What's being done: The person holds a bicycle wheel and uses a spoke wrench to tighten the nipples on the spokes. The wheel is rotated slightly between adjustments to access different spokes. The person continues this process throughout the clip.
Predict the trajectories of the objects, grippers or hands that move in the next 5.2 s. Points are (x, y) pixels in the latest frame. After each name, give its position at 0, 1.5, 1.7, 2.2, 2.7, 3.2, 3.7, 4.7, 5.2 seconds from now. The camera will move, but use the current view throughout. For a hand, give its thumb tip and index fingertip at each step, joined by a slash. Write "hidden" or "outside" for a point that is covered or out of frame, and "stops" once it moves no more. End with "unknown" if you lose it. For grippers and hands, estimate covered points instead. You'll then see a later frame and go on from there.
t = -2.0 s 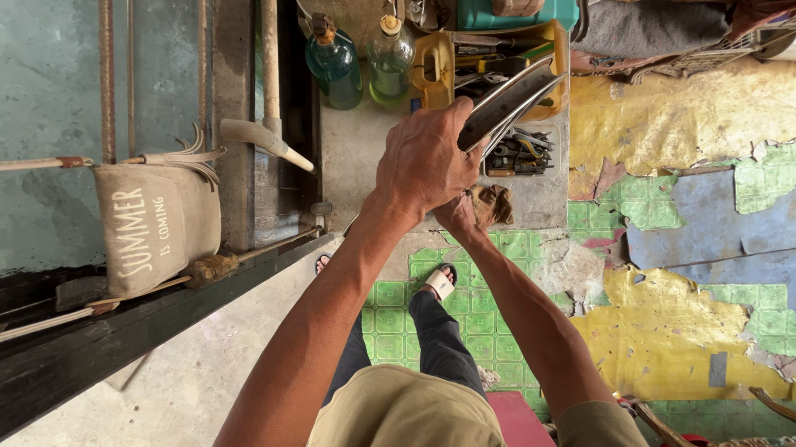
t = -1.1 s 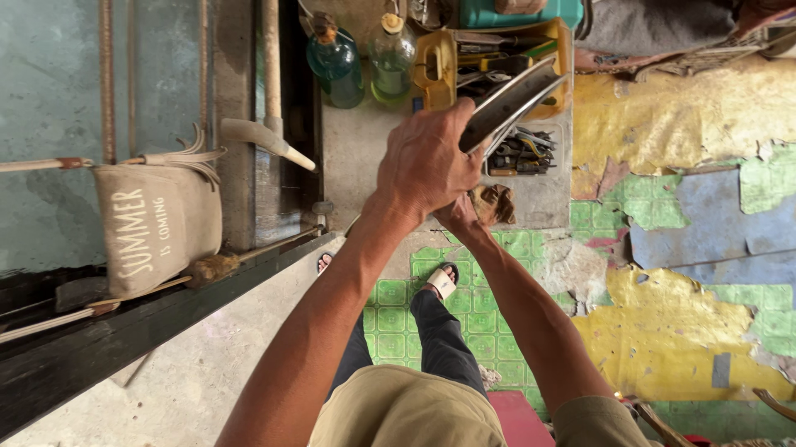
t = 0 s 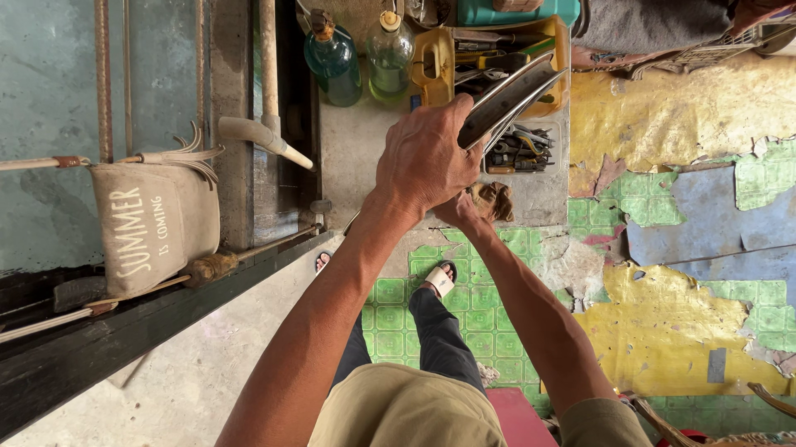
right hand: (419, 197)/(423, 182) (416, 190)/(420, 171) (422, 187)/(424, 168) (421, 190)/(421, 180) (423, 189)/(421, 179) (426, 191)/(423, 185) (435, 195)/(432, 193) (432, 187)/(428, 184) (430, 191)/(427, 186)

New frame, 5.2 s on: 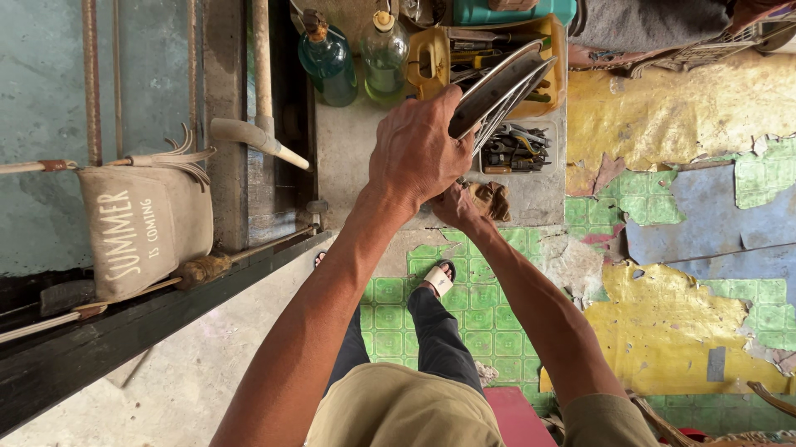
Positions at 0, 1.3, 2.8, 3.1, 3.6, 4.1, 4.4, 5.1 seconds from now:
right hand: (427, 190)/(424, 186) (413, 186)/(422, 183) (422, 198)/(420, 189) (421, 198)/(420, 188) (419, 200)/(420, 188) (415, 199)/(418, 184) (414, 198)/(419, 182) (411, 184)/(424, 169)

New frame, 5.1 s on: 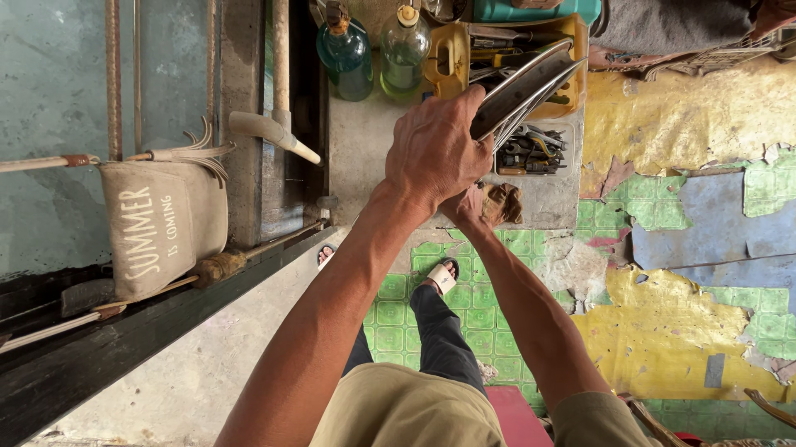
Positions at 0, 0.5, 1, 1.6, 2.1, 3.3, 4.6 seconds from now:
spoked metal bicycle wheel: (498, 113) (494, 114) (492, 116) (490, 118) (491, 120) (488, 126) (395, 139)
left hand: (491, 134)/(478, 117) (480, 123)/(473, 115) (479, 122)/(468, 118) (479, 121)/(470, 115) (482, 122)/(469, 116) (478, 120)/(464, 108) (339, 131)/(334, 134)
right hand: (422, 182)/(435, 167) (420, 178)/(432, 174) (437, 182)/(439, 182) (439, 191)/(447, 201) (427, 185)/(433, 183) (441, 184)/(443, 190) (452, 178)/(466, 162)

